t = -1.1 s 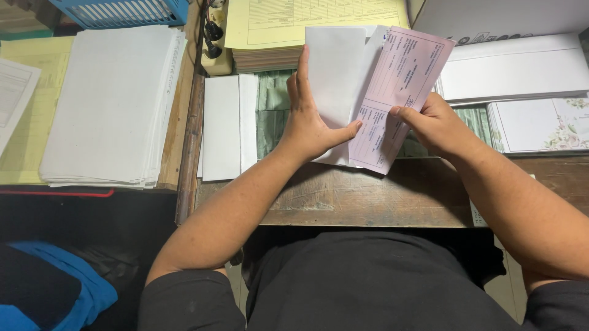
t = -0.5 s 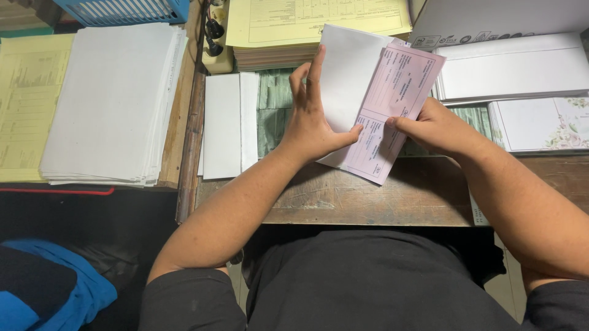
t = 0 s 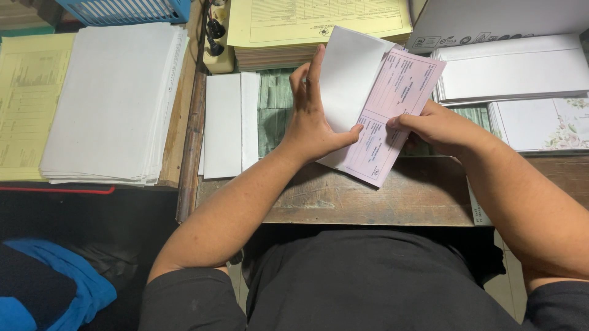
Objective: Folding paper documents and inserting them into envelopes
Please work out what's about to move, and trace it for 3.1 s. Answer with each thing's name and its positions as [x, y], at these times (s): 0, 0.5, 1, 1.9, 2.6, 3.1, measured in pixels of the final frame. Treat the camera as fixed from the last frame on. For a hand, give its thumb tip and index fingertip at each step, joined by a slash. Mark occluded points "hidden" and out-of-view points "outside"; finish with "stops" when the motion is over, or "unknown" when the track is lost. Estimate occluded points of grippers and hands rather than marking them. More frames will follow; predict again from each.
white envelope with patterned flap: [355, 98] [358, 99] [349, 108] [359, 121] [355, 110] [351, 106]
pink printed paper slip: [392, 118] [391, 115] [380, 113] hidden hidden hidden
left hand: [361, 130]/[319, 51] [364, 134]/[321, 53] [333, 96]/[327, 73] [355, 115]/[339, 77] [343, 114]/[326, 80] [340, 110]/[321, 78]
right hand: [391, 122]/[379, 119] [385, 110]/[381, 103] [403, 104]/[397, 96] [374, 116]/[365, 101] [400, 94]/[398, 98] [416, 92]/[413, 73]

